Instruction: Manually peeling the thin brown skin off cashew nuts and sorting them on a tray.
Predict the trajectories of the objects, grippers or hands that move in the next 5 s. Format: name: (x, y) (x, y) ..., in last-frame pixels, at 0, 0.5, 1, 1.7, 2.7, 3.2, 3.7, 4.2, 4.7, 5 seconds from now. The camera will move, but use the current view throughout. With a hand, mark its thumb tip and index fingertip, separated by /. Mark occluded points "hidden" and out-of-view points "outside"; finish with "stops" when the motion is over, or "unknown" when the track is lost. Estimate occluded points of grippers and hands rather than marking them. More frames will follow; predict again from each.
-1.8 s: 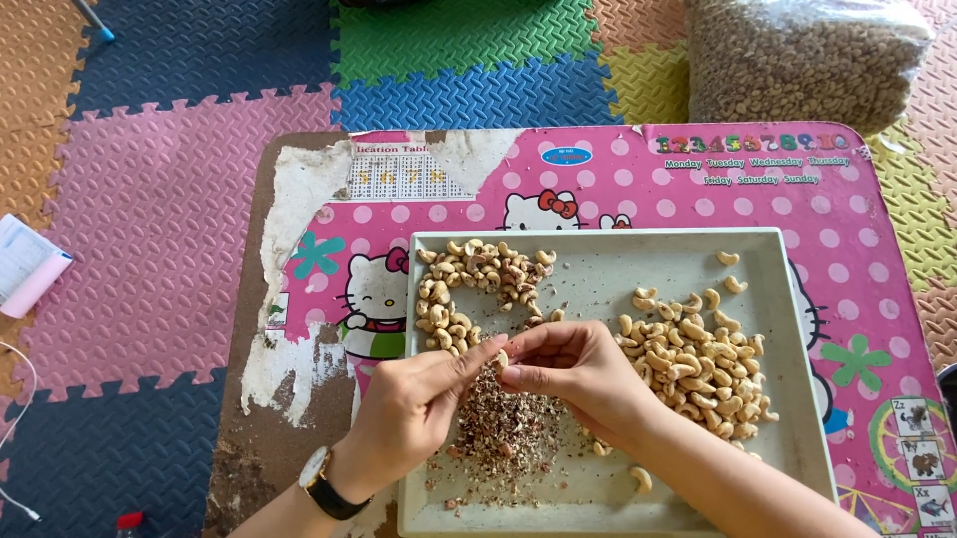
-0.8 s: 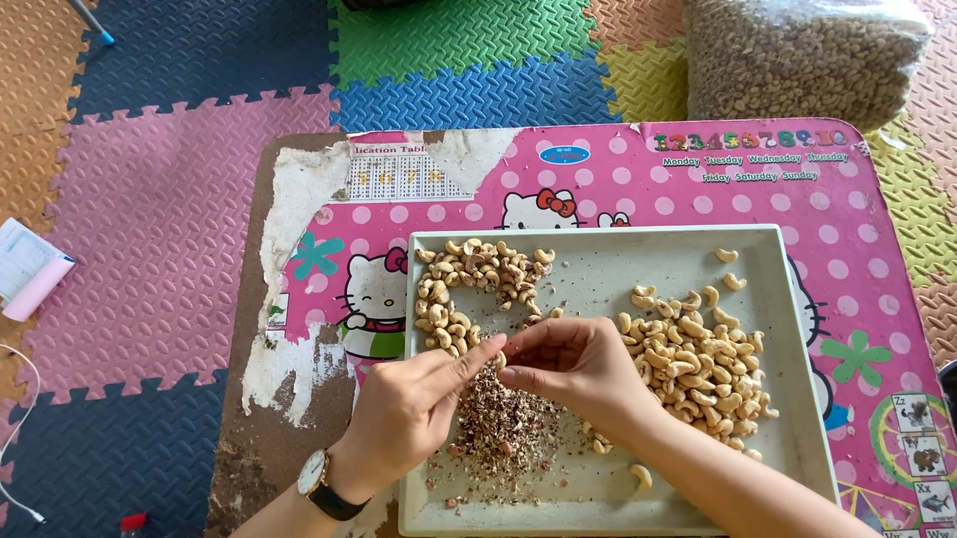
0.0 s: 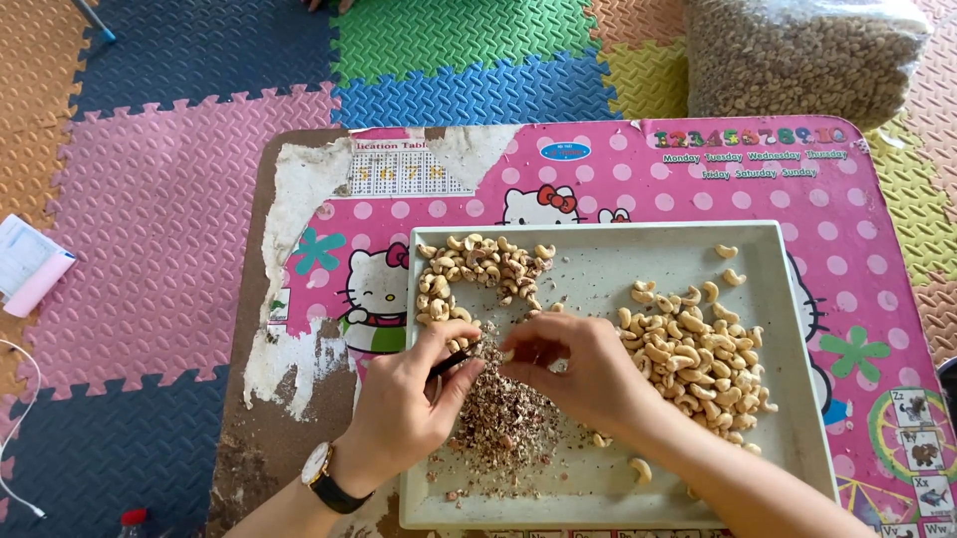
small black-handled knife: (449, 363) (450, 389) (456, 386) hidden hidden hidden hidden hidden hidden hidden
cashew nut: (507, 354) (542, 333) (581, 334) stops
cashew nut with patchy brown skin: hidden hidden hidden (477, 320) (505, 355) stops
left hand: (478, 368)/(475, 343) (489, 380)/(460, 395) (490, 385)/(489, 370) (442, 361)/(459, 321) (481, 387)/(495, 333) (470, 384)/(493, 336) (484, 386)/(499, 328) (471, 379)/(496, 332) (482, 386)/(502, 327) (472, 379)/(497, 331)
right hand: (505, 368)/(505, 345) (544, 328)/(533, 348) (578, 306)/(574, 291) (478, 313)/(468, 302) (520, 358)/(505, 350) stops

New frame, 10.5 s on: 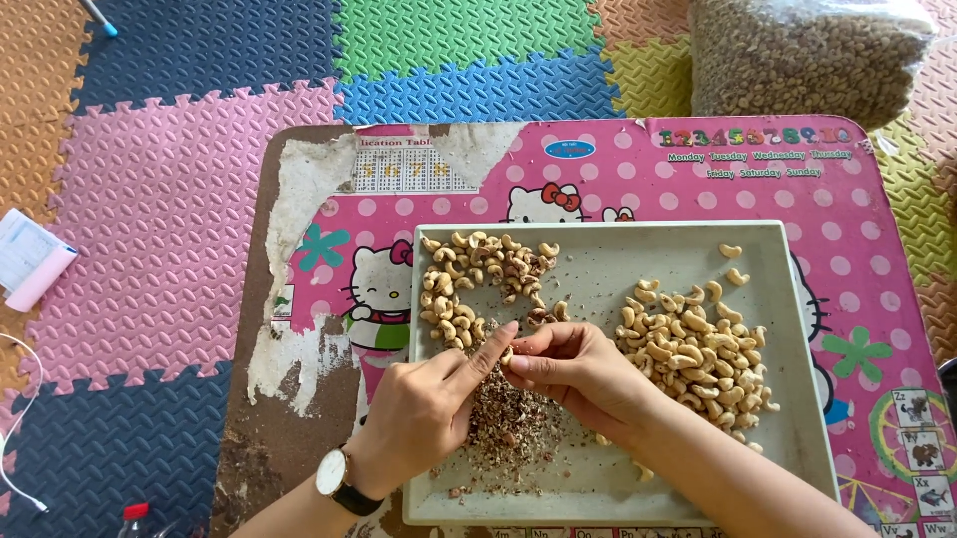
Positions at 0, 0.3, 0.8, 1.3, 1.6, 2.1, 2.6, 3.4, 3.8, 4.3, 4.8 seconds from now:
left hand: (467, 375)/(503, 330) (464, 368)/(502, 331) (483, 379)/(496, 318) (484, 381)/(495, 325) (477, 381)/(498, 326) (486, 381)/(502, 327) (487, 380)/(502, 326) (487, 380)/(496, 318) (492, 387)/(501, 322) (481, 381)/(502, 330) (491, 385)/(506, 328)
right hand: (520, 366)/(522, 355) (518, 364)/(514, 350) (527, 349)/(514, 333) (523, 356)/(519, 340) (523, 361)/(524, 346) (524, 359)/(529, 350) (524, 359)/(527, 347) (522, 360)/(514, 330) (523, 364)/(515, 336) (525, 368)/(517, 342) (521, 371)/(519, 347)

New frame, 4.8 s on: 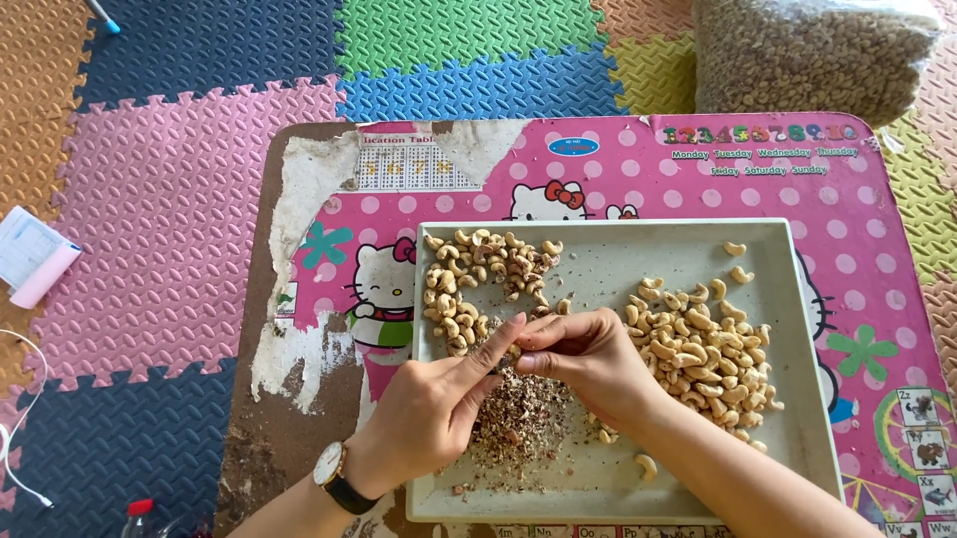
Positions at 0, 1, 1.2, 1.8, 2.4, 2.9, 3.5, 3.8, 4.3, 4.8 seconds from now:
small black-handled knife: hidden hidden hidden hidden (482, 369) (462, 364) hidden hidden hidden (456, 366)
left hand: (495, 382)/(511, 325) (476, 375)/(510, 329) (485, 374)/(508, 329) (488, 380)/(511, 328) (497, 383)/(507, 316) (471, 356)/(510, 335) (491, 377)/(505, 318) (481, 377)/(504, 320) (485, 379)/(508, 326) (466, 366)/(506, 329)

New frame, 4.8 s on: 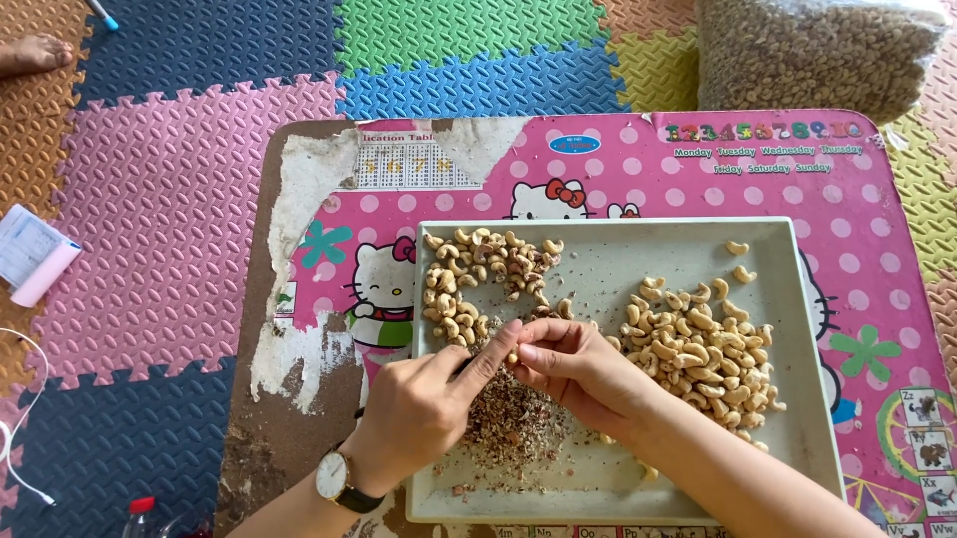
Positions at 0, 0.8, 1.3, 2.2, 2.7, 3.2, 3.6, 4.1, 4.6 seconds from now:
small black-handled knife: (456, 368) (341, 389) (380, 349) (328, 433) (330, 439) (467, 381) (468, 375) (405, 397) (346, 418)
cashew nut with patchy brown skin: (513, 356) (531, 328) (556, 361) hidden hidden hidden hidden hidden hidden
cashew nut: hidden hidden hidden hidden (444, 273) (499, 347) (513, 342) (522, 348) (519, 362)
left hand: (466, 367)/(507, 330) (463, 337)/(493, 301) (489, 347)/(498, 331) (473, 425)/(477, 425) (460, 439)/(484, 426) (486, 378)/(496, 321) (481, 385)/(493, 334) (484, 386)/(497, 338) (475, 384)/(504, 342)
right hand: (523, 356)/(514, 341) (535, 343)/(531, 313) (574, 374)/(556, 343) (517, 303)/(501, 288) (457, 279)/(457, 277) (511, 357)/(500, 339) (526, 350)/(515, 322) (531, 354)/(515, 331) (528, 356)/(514, 342)

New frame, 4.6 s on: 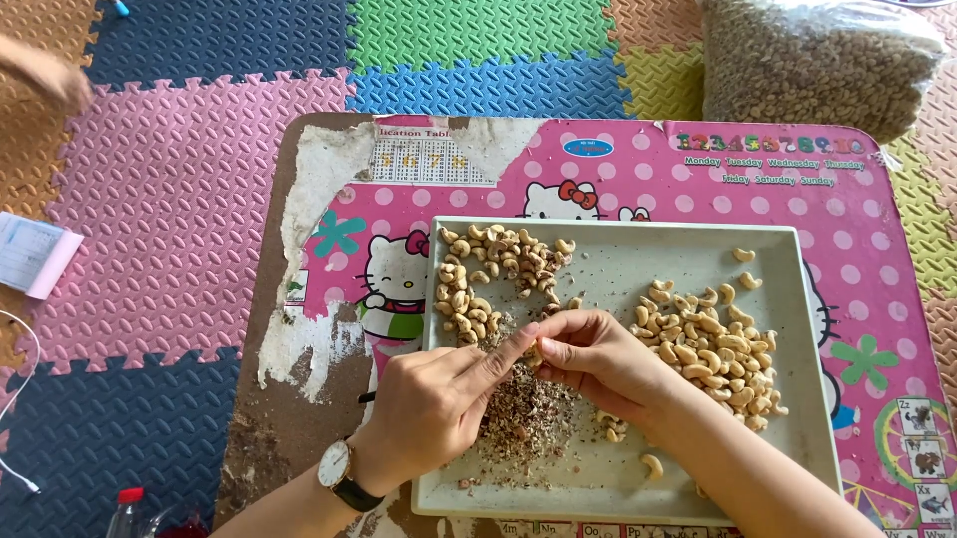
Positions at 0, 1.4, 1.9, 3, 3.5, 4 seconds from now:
small black-handled knife: (369, 398) (374, 395) hidden hidden (438, 407) hidden
cashew nut: (534, 354) (527, 348) (529, 347) (538, 307) hidden hidden
left hand: (490, 374)/(525, 331) (488, 366)/(520, 322) (507, 374)/(523, 323) (509, 359)/(506, 337) (661, 471)/(725, 390) (551, 349)/(640, 310)
right hand: (543, 348)/(529, 335) (539, 355)/(524, 338) (542, 350)/(529, 336) (548, 323)/(533, 303) (642, 297)/(565, 288) (868, 426)/(734, 335)

